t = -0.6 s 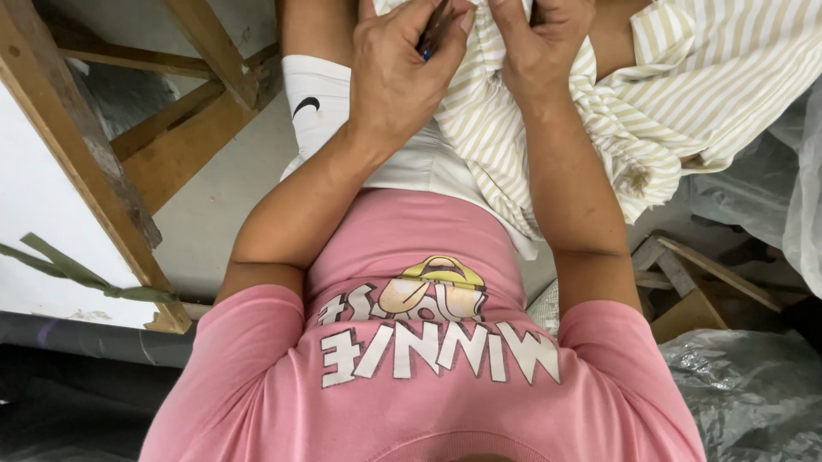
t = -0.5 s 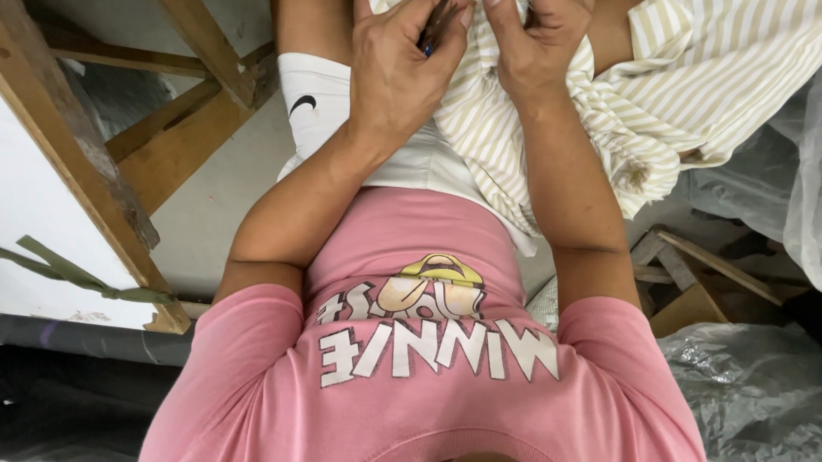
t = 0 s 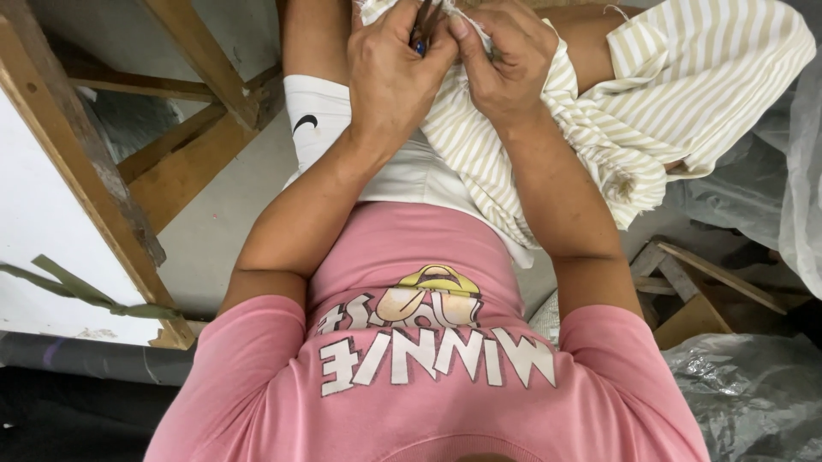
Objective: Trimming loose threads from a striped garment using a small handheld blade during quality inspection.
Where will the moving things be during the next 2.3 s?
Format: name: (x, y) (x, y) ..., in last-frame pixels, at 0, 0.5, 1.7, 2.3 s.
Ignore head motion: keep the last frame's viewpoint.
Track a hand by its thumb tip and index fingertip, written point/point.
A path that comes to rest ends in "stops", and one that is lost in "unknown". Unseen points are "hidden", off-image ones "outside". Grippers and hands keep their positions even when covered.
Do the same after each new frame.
beige and white striped garment: (601, 122) (604, 120) (620, 112) (630, 112)
small blue-handled thread snips: (424, 26) (420, 30) outside (482, 77)
left hand: (443, 24)/(426, 43) (437, 31)/(436, 40) outside (488, 71)/(501, 34)
right hand: (461, 13)/(454, 13) outside/(506, 31) outside outside/(508, 29)

